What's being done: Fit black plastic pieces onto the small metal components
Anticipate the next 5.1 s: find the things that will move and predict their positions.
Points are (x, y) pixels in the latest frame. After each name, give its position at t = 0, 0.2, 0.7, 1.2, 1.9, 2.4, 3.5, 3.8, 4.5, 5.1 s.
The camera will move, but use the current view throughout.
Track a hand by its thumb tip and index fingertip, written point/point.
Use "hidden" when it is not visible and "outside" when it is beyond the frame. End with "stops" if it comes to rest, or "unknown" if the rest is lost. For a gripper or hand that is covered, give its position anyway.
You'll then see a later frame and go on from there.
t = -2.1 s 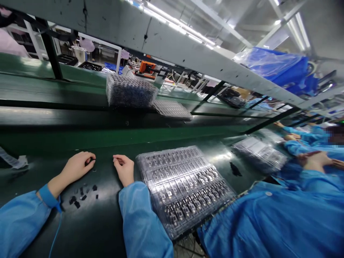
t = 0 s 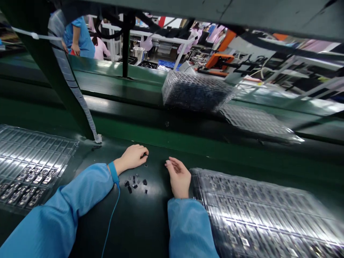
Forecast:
small metal component: (167, 124) (167, 124) (167, 124) (167, 124) (167, 124) hidden (158, 158) (158, 159) stops
small black plastic piece: (166, 163) (167, 163) (172, 159) (170, 159) (176, 159) (175, 160) (164, 163) stops
left hand: (146, 156)/(147, 156) (146, 156)/(147, 156) (146, 156)/(147, 156) (146, 153)/(150, 145) (155, 121)/(149, 120) unknown
right hand: (168, 161)/(169, 158) (173, 160)/(171, 157) (192, 163)/(179, 156) (172, 160)/(172, 157) (178, 160)/(176, 156) (176, 162)/(174, 157) (163, 165)/(164, 162) stops

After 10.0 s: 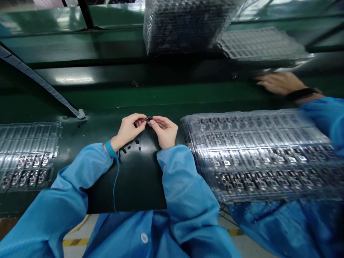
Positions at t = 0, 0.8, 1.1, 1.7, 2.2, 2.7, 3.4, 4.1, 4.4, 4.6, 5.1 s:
small metal component: (148, 119) (151, 122) (151, 122) (146, 116) (174, 133) (215, 158) stops
small metal component: (135, 84) (135, 84) (135, 84) (135, 84) (135, 84) (135, 84) (135, 84) (101, 81) (110, 71) (134, 100) (143, 121)
left hand: (145, 123)/(147, 119) (150, 126)/(150, 119) (151, 126)/(151, 120) (149, 122)/(145, 116) (138, 110)/(139, 105) (125, 108)/(125, 107) (119, 102)/(119, 102) (102, 88)/(100, 81) (112, 79)/(107, 74) (133, 108)/(130, 102) (140, 126)/(141, 121)
right hand: (150, 121)/(153, 117) (154, 119)/(155, 116) (154, 119)/(153, 116) (148, 125)/(148, 125) (185, 144)/(181, 145) (223, 162)/(224, 167) (150, 147)/(147, 139) (137, 126)/(135, 128) (136, 128)/(129, 126) (143, 121)/(141, 119) (143, 125)/(145, 121)

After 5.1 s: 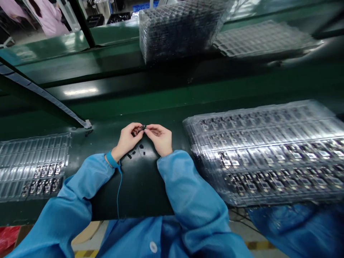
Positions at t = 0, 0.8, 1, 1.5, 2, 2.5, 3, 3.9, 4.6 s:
small metal component: (143, 128) (144, 128) (144, 128) (144, 129) (144, 128) (139, 125) (143, 130) (236, 161) (236, 157)
left hand: (143, 131)/(143, 127) (144, 132)/(145, 128) (144, 132)/(145, 129) (144, 133)/(145, 129) (146, 134)/(143, 126) (143, 129)/(141, 126) (141, 130)/(143, 124) (130, 123)/(130, 121) (130, 122)/(131, 121)
right hand: (145, 130)/(147, 127) (145, 129)/(149, 128) (145, 129)/(149, 128) (146, 129)/(149, 127) (145, 131)/(148, 125) (142, 132)/(143, 131) (146, 136)/(147, 137) (240, 166)/(247, 172) (154, 164)/(154, 163)

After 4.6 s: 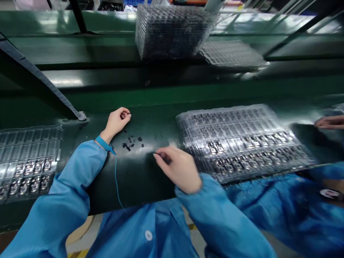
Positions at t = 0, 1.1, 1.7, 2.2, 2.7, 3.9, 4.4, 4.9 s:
small metal component: (147, 83) (147, 83) (147, 83) (147, 83) hidden (125, 108) (134, 117) (138, 121)
left hand: (130, 116)/(130, 114) (131, 115)/(131, 113) (134, 115)/(132, 113) (128, 92)/(125, 90) (130, 84)/(127, 83) (130, 116)/(128, 111) (136, 123)/(135, 117) (137, 125)/(137, 119)
right hand: (158, 154)/(157, 153) (151, 118)/(149, 119) (162, 113)/(160, 114) (154, 122)/(151, 118) (149, 122)/(146, 121) unknown

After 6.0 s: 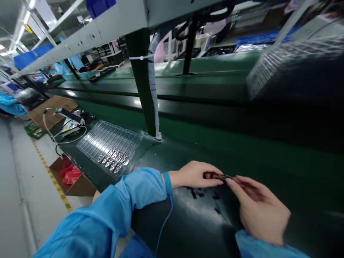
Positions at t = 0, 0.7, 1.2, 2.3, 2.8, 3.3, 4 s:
left hand: (225, 185)/(225, 177) (225, 187)/(225, 178) (224, 182)/(222, 169) (219, 176)/(219, 167) (219, 178)/(219, 171) (218, 176)/(219, 170) (218, 173)/(219, 168)
right hand: (228, 179)/(238, 177) (232, 180)/(236, 176) (228, 181)/(224, 180) unknown

